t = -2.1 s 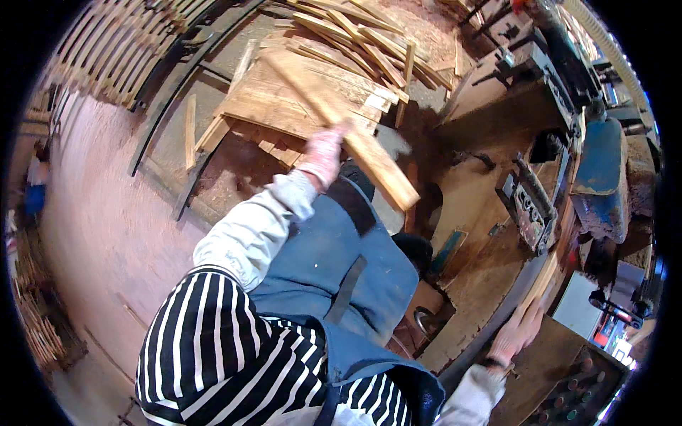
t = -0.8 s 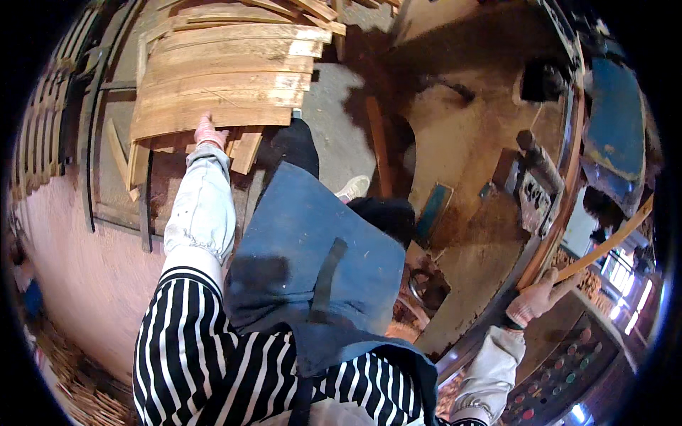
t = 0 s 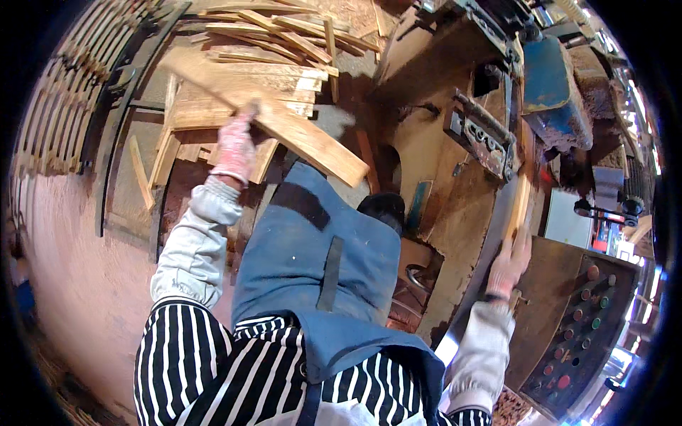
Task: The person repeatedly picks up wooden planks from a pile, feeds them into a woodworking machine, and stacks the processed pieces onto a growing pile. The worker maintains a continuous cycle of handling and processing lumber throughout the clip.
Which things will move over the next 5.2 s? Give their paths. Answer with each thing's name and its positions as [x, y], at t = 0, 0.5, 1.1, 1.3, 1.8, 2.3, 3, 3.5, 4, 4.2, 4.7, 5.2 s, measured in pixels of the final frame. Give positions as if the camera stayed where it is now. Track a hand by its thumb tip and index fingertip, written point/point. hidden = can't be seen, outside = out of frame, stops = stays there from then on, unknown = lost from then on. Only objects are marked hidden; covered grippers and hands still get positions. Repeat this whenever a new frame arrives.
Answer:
curved wooden plank: [519, 211] [532, 167] hidden hidden hidden hidden hidden hidden hidden hidden hidden hidden
curved wooden plank: [269, 115] [495, 211] [572, 215] [569, 170] [500, 266] [521, 191] hidden hidden hidden hidden hidden hidden
curved wooden plank: [240, 118] [240, 118] [240, 118] [240, 118] [236, 126] [263, 113] [514, 303] [580, 164] [502, 260] [528, 204] [541, 179] hidden
curved wooden plank: hidden [242, 102] [242, 102] [242, 102] [242, 102] [242, 102] [242, 102] [238, 119] [256, 104] [293, 102] [508, 229] [574, 248]
curved wooden plank: hidden hidden [511, 221] [519, 180] [527, 146] hidden hidden hidden hidden hidden hidden hidden
curved wooden plank: hidden hidden hidden hidden hidden hidden [496, 276] [524, 183] hidden hidden hidden hidden
left hand: [251, 104]/[257, 103] [494, 254]/[482, 236] [378, 195]/[376, 195] [350, 149]/[350, 151] [231, 122]/[229, 136] [265, 106]/[267, 112] [356, 106]/[362, 110] [239, 115]/[240, 127] [254, 103]/[257, 106] [290, 102]/[288, 106] [476, 245]/[470, 236] [273, 95]/[275, 102]
right hand: [510, 240]/[522, 227] [462, 318]/[498, 297] [509, 266]/[530, 271] [520, 227]/[539, 225] [459, 347]/[478, 341] [515, 211]/[530, 199] [464, 351]/[485, 350] [528, 235]/[545, 238] [458, 342]/[472, 336] [495, 264]/[512, 257] [450, 318]/[489, 303] [496, 297]/[522, 300]

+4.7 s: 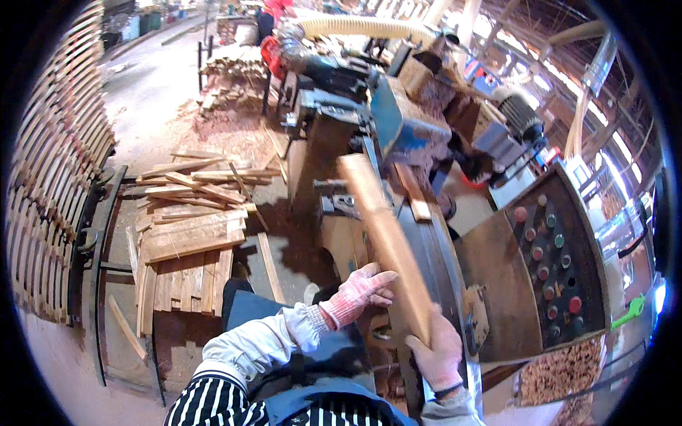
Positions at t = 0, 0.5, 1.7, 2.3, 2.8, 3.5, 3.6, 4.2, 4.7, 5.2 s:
curved wooden plank: [390, 247] [485, 215] [420, 206] hidden hidden hidden hidden hidden hidden hidden
curved wooden plank: [195, 247] [195, 247] [249, 229] [446, 278] [427, 202] [422, 220] [421, 214] [399, 170] hidden hidden
curved wooden plank: [193, 234] [193, 234] [193, 234] [193, 234] [193, 234] [190, 246] [200, 246] [327, 211] [472, 237] [431, 226]
curved wooden plank: hidden hidden hidden [429, 290] [412, 209] hidden hidden hidden hidden hidden
curved wooden plank: hidden hidden hidden hidden hidden hidden hidden hidden [432, 252] [406, 204]
left hand: [391, 276]/[390, 274] [210, 241]/[215, 247] [249, 235]/[254, 236] [311, 264]/[317, 262] [243, 244]/[243, 251] [186, 239]/[189, 250] [191, 240]/[194, 253] [346, 238]/[346, 235] [230, 278]/[227, 284] [213, 245]/[216, 250]
right hand: [412, 341]/[435, 309] [453, 302]/[479, 287] [403, 248]/[411, 231] [440, 367]/[466, 349] [436, 288]/[452, 267] [441, 273]/[447, 260] [438, 259]/[444, 247] [377, 313]/[393, 269] [450, 320]/[478, 303] [440, 307]/[458, 287]

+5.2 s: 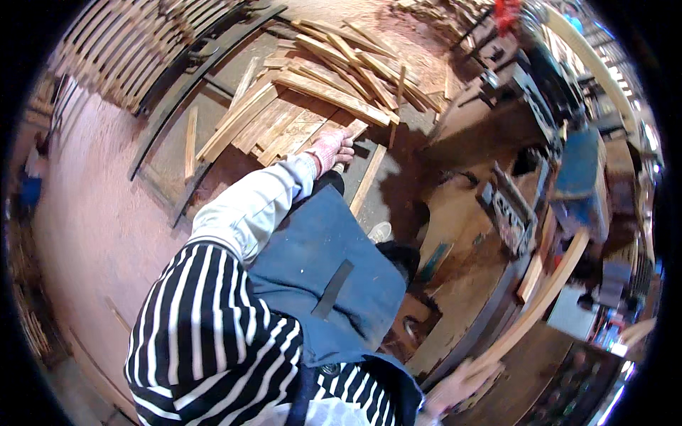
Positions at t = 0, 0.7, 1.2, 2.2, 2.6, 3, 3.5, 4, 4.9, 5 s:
curved wooden plank: [331, 97] [339, 103] [452, 155] hidden hidden hidden hidden hidden hidden hidden
curved wooden plank: [237, 120] [237, 120] [237, 120] [254, 111] [272, 140] [311, 105] [521, 293] [562, 355] [514, 336] [517, 327]
curved wooden plank: [343, 150] [343, 150] [343, 150] [343, 150] [343, 150] [343, 150] [343, 150] [352, 140] [415, 181] [423, 187]
left hand: [351, 131]/[351, 137] [347, 97]/[338, 105] [460, 174]/[445, 172] [251, 130]/[236, 121] [271, 156]/[258, 155] [315, 106]/[309, 114] [501, 295]/[494, 278] [351, 163]/[343, 139] [342, 142]/[341, 125] [364, 142]/[363, 125]
right hand: [471, 365]/[495, 365] [511, 324]/[526, 321] [466, 275]/[505, 248] [531, 336]/[548, 339] [490, 354]/[509, 350] [496, 341]/[507, 334] [444, 371]/[484, 363] [500, 375]/[510, 387] [447, 381]/[464, 374] [465, 354]/[480, 348]

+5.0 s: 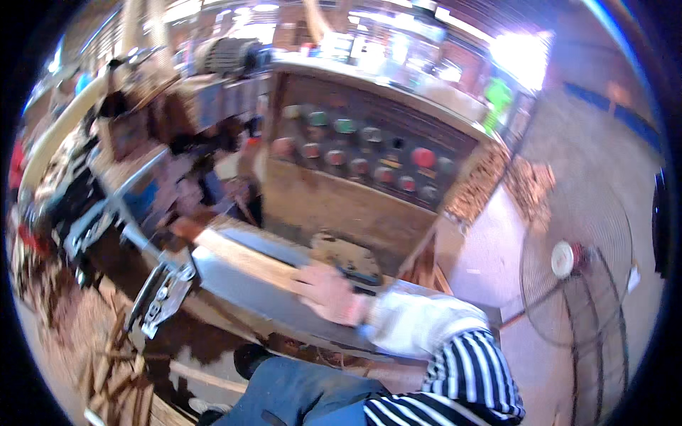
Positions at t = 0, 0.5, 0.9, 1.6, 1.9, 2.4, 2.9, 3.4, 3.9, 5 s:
curved wooden plank: [254, 263] [202, 243] hidden hidden hidden hidden hidden hidden hidden hidden
curved wooden plank: [169, 383] [170, 343] [313, 277] [232, 260] [287, 272] hidden hidden hidden hidden hidden
narrow wooden slat: [208, 378] [208, 378] [208, 378] [208, 378] [208, 378] [202, 376] [209, 372] [146, 359] [298, 284] hidden
bundle of wooden planks: hidden hidden hidden hidden [109, 394] [109, 394] [109, 394] [109, 394] [109, 394] [98, 363]
left hand: [165, 406]/[153, 404] [181, 342]/[162, 324] [171, 387]/[167, 376] [178, 418]/[177, 412] [194, 377]/[191, 382] [222, 372]/[213, 386] [226, 376]/[219, 382] [169, 362]/[150, 355] [184, 345]/[168, 349] [75, 376]/[80, 376]
right hand: [305, 299]/[293, 287] [249, 386]/[236, 351] [371, 324]/[368, 289] [307, 311]/[300, 281] [363, 322]/[355, 302] [232, 252]/[228, 231] [225, 252]/[224, 229] [233, 367]/[203, 337] [386, 326]/[380, 306] [153, 321]/[157, 306]

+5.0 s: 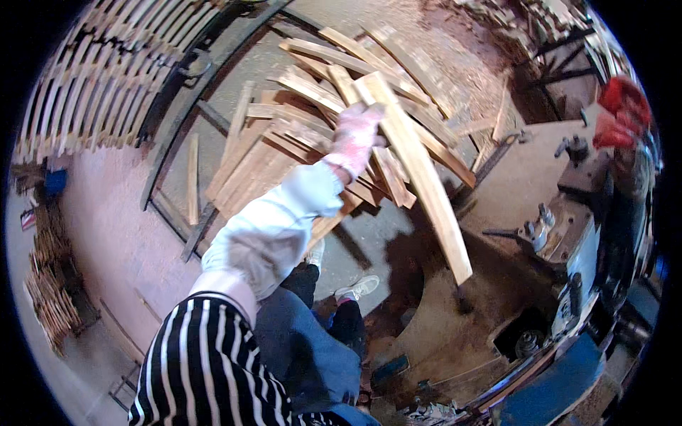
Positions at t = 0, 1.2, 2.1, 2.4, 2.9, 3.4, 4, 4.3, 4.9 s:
bundle of wooden planks: [410, 160] [343, 139] [309, 202] [307, 206] [307, 215] [316, 211] [293, 263] [298, 312] outside
left hand: [384, 108]/[384, 112] [300, 193]/[278, 201] [250, 215]/[260, 215] [253, 201]/[234, 194] [349, 288]/[363, 255] [328, 280]/[340, 254] [265, 333]/[272, 299] [270, 351]/[289, 345] outside/[338, 424]
right hand: [415, 406]/[430, 397] [396, 76]/[403, 80] [311, 179]/[329, 173] [312, 188]/[329, 174] [396, 211]/[404, 204] [357, 223]/[356, 228] [310, 270]/[308, 266] [301, 326]/[303, 313] outside

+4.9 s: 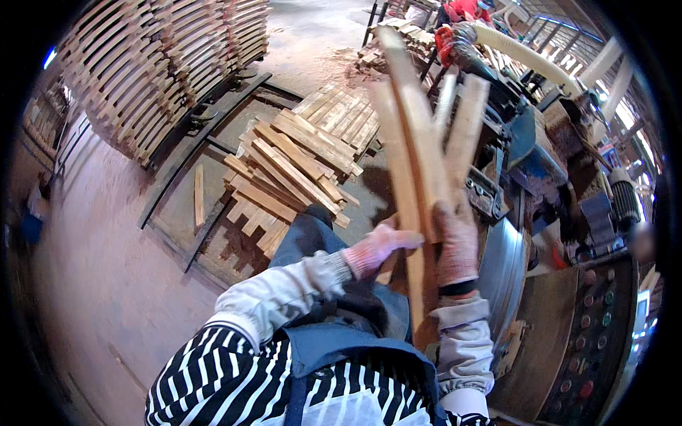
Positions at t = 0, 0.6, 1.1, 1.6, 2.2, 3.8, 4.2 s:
bundle of wooden planks: [424, 176] [475, 274] [463, 253] [468, 237] [476, 233] [484, 218] [506, 296]
narrow wooden plank: hidden hidden [489, 318] [507, 261] [520, 228] hidden hidden
left hand: [419, 242]/[420, 232] [455, 295]/[464, 296] [454, 272]/[458, 283] [449, 287]/[452, 289] [459, 284]/[457, 284] [458, 269]/[475, 260] [494, 297]/[498, 256]
right hand: [438, 206]/[443, 187] [481, 295]/[488, 272] [467, 352]/[496, 338] [492, 295]/[502, 287] [464, 264]/[484, 242] [464, 317]/[493, 294] [467, 376]/[498, 358]

